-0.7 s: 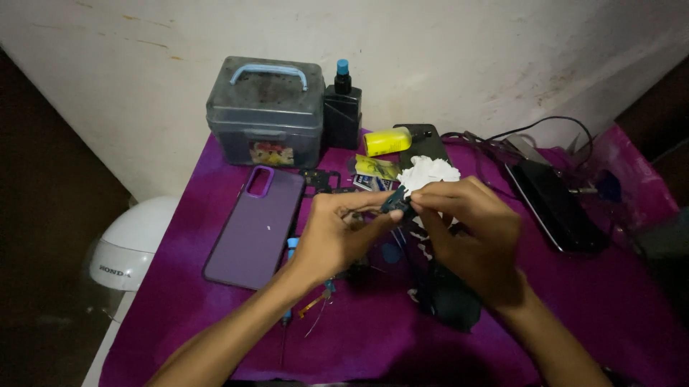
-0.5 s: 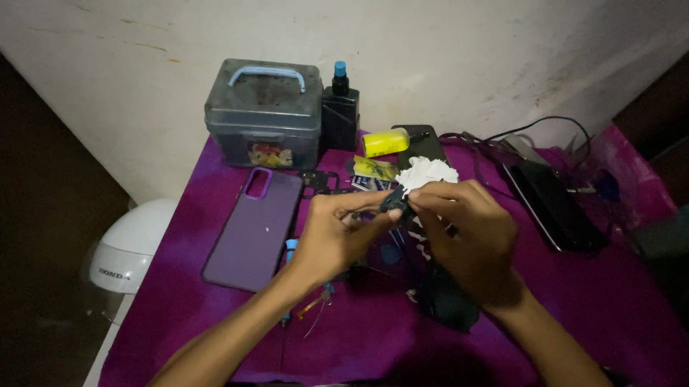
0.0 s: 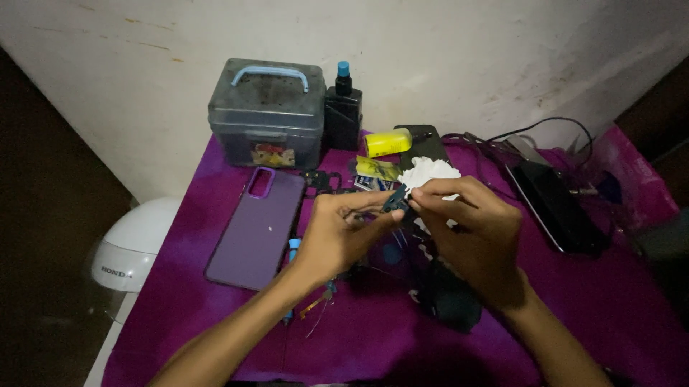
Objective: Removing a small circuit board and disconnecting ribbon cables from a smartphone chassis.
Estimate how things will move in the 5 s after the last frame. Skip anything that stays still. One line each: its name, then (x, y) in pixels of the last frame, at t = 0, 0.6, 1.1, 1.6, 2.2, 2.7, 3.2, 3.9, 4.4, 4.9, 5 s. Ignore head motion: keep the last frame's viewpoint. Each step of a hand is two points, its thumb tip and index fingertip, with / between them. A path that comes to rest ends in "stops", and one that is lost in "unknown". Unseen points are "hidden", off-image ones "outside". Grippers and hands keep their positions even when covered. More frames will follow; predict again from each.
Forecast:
right hand: (415, 197)/(411, 198) (412, 197)/(410, 200) (413, 193)/(409, 199) (409, 195)/(405, 200) (408, 193)/(406, 203) (408, 195)/(408, 206) (406, 200)/(404, 204) (406, 199)/(403, 206) (406, 204)/(405, 204) (403, 206)/(403, 215) (402, 206)/(400, 215)

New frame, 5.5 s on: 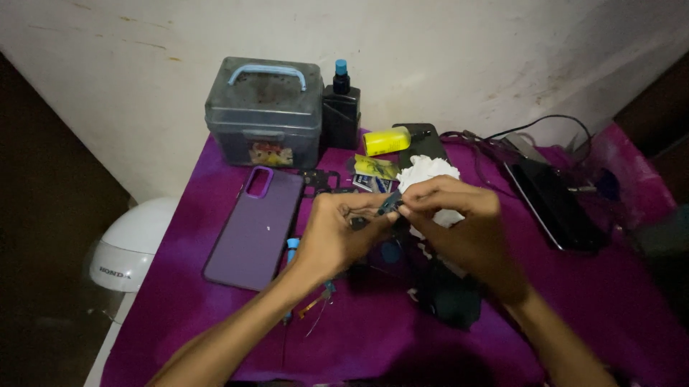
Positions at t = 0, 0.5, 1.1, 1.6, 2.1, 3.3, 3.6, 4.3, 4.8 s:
left hand: (401, 220)/(403, 198) (402, 219)/(407, 196) (407, 217)/(408, 192) (406, 216)/(408, 191) (399, 218)/(405, 195) (404, 216)/(409, 191) (405, 212)/(406, 186) (408, 219)/(413, 194) (414, 220)/(418, 189)
right hand: (400, 205)/(402, 206) (398, 212)/(402, 216) (393, 208)/(399, 217) (397, 206)/(400, 207) (399, 204)/(397, 211) (402, 201)/(403, 211) (402, 199)/(399, 197) (403, 204)/(401, 194) (410, 200)/(406, 188)

